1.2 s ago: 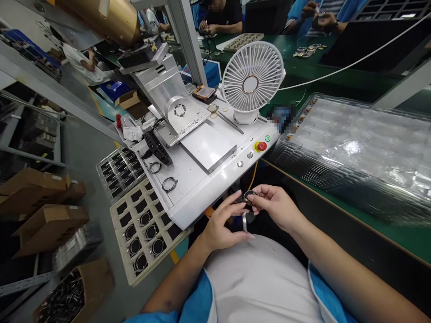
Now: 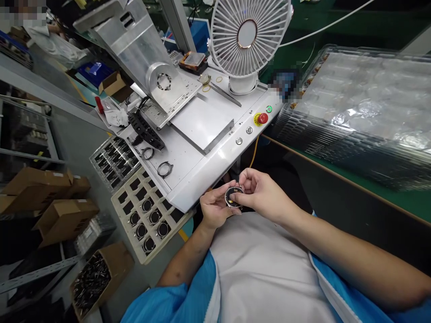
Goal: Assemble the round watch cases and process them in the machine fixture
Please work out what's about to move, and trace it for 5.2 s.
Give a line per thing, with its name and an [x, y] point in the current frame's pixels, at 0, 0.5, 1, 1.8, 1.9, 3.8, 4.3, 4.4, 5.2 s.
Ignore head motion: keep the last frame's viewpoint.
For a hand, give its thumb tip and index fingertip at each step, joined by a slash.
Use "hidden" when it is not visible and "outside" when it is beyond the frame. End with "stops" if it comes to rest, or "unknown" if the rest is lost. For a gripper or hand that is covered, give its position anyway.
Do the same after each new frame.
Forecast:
silver round watch case: [234, 197] [232, 194] [215, 185] [220, 181] [220, 182] [154, 212] [147, 211] hidden hidden
silver round watch case: hidden hidden hidden hidden hidden [150, 0] [150, 0] [150, 0] outside
silver round watch case: [147, 205] [147, 205] [147, 205] [147, 205] [147, 205] [147, 205] [147, 205] [147, 205] [47, 164]
round black watch display: [234, 197] [232, 194] [215, 185] [220, 181] [220, 182] [154, 212] [147, 211] hidden hidden
left hand: [242, 213]/[227, 186] [240, 207]/[223, 186] [222, 193]/[210, 173] [233, 191]/[209, 168] [232, 191]/[210, 168] [160, 199]/[159, 191] [152, 214]/[152, 206] [148, 211]/[148, 205] [45, 132]/[58, 154]
right hand: [229, 200]/[242, 185] [222, 196]/[241, 194] [221, 114]/[234, 117] [220, 167]/[230, 169] [221, 180]/[230, 183] unknown

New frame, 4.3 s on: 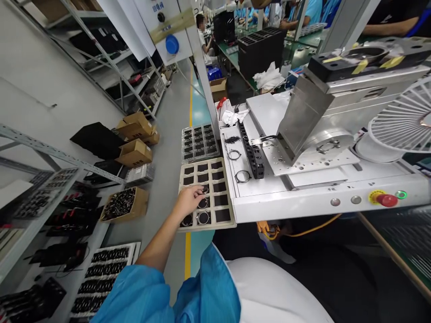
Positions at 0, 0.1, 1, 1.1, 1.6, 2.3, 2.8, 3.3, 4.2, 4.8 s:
silver round watch case: [367, 54] [367, 54] [369, 25] [422, 20] [423, 223] [394, 228] [353, 209] [358, 209] [328, 254] [310, 249]
silver round watch case: [203, 204] [203, 204] [229, 131] [344, 32] hidden hidden hidden hidden hidden hidden
left hand: [204, 196]/[206, 190] [205, 192]/[206, 188] [261, 125]/[248, 137] [375, 41]/[327, 66] [379, 50]/[377, 55] [387, 55]/[349, 73] [354, 123]/[350, 73] [310, 241]/[355, 237] [331, 267]/[327, 242] [324, 260]/[316, 241]

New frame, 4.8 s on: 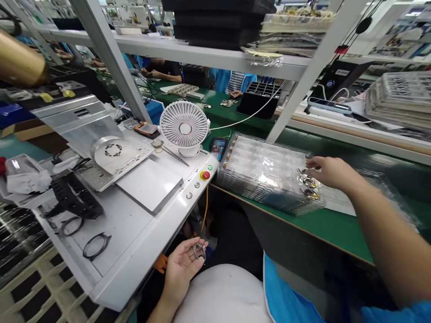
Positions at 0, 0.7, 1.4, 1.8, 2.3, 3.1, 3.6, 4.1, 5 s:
silver round watch case: [199, 251] [214, 264] [191, 280] [179, 266] [184, 274] [205, 269] [210, 273] [189, 263] [189, 265]
round black watch display: [306, 172] [217, 225] [182, 255] [167, 246] [164, 249] [192, 238] [194, 235] [182, 267] [185, 266]
left hand: [203, 255]/[198, 240] [219, 292]/[211, 238] [194, 303]/[190, 243] [177, 279]/[180, 238] [192, 293]/[172, 243] [216, 289]/[199, 243] [220, 292]/[201, 239] [193, 281]/[183, 248] [195, 282]/[179, 254]
right hand: [305, 170]/[305, 169] [227, 216]/[219, 204] [200, 237]/[187, 241] [185, 203]/[191, 204] [182, 190]/[192, 187] [193, 237]/[197, 233] [194, 235]/[201, 234] [183, 270]/[199, 256] [183, 267]/[197, 250]

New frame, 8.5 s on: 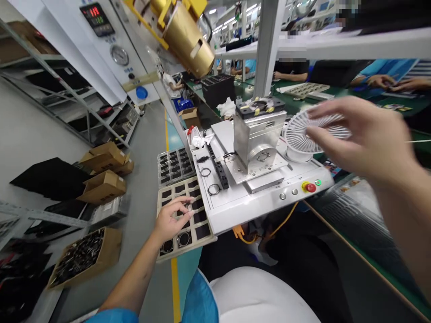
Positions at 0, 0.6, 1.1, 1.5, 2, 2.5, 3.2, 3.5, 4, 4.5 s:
silver round watch case: [259, 105] [279, 85] [328, 192] [304, 204] [284, 231] [285, 241] [292, 256] [275, 247] [279, 256] [266, 233]
silver round watch case: [187, 207] [253, 101] [255, 101] [256, 101] [256, 101] hidden hidden hidden hidden hidden
round black watch display: hidden hidden hidden hidden outside outside [338, 243] [298, 219] [295, 217] [280, 213]
left hand: [191, 211]/[187, 218] [261, 101]/[246, 109] [268, 127]/[262, 108] [256, 166]/[256, 136] [276, 239]/[275, 227] [295, 249]/[289, 231] [290, 257]/[303, 241] [277, 256]/[281, 222] [278, 273]/[281, 224] [267, 241]/[271, 216]

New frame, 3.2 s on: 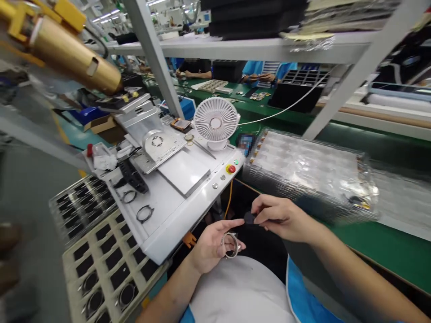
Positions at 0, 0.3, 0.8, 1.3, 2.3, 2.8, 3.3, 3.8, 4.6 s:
silver round watch case: [230, 245] [217, 246] [222, 252] [208, 235] [233, 245] [219, 233] [214, 236] [214, 237] [198, 222]
round black watch display: [249, 218] [218, 214] [217, 213] [204, 216] [228, 209] [228, 215] [211, 235] [213, 234] [194, 225]
left hand: [224, 253]/[236, 224] [214, 260]/[218, 217] [220, 275]/[218, 218] [205, 248]/[209, 214] [241, 267]/[230, 220] [226, 247]/[218, 220] [220, 253]/[209, 226] [218, 251]/[206, 226] [201, 230]/[195, 214]
right hand: [262, 217]/[259, 226] [228, 209]/[220, 201] [225, 210]/[219, 203] [214, 199]/[217, 203] [227, 210]/[229, 212] [225, 212]/[232, 218] [209, 236]/[224, 228] [209, 235]/[222, 227] [201, 186]/[211, 186]

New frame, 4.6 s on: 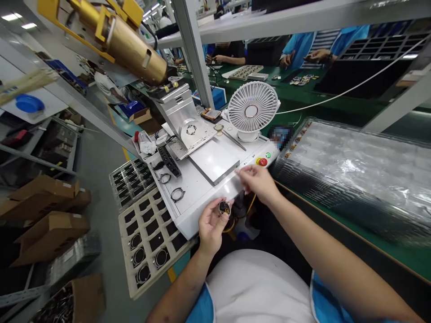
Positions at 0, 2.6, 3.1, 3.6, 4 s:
silver round watch case: hidden [190, 97] [190, 97] [180, 75] [275, 135]
silver round watch case: [135, 240] [131, 252] [145, 212] [165, 94] hidden
left hand: [227, 216]/[222, 200] [144, 251]/[138, 253] [147, 217]/[144, 225] [180, 93]/[170, 102] [192, 93]/[195, 99]

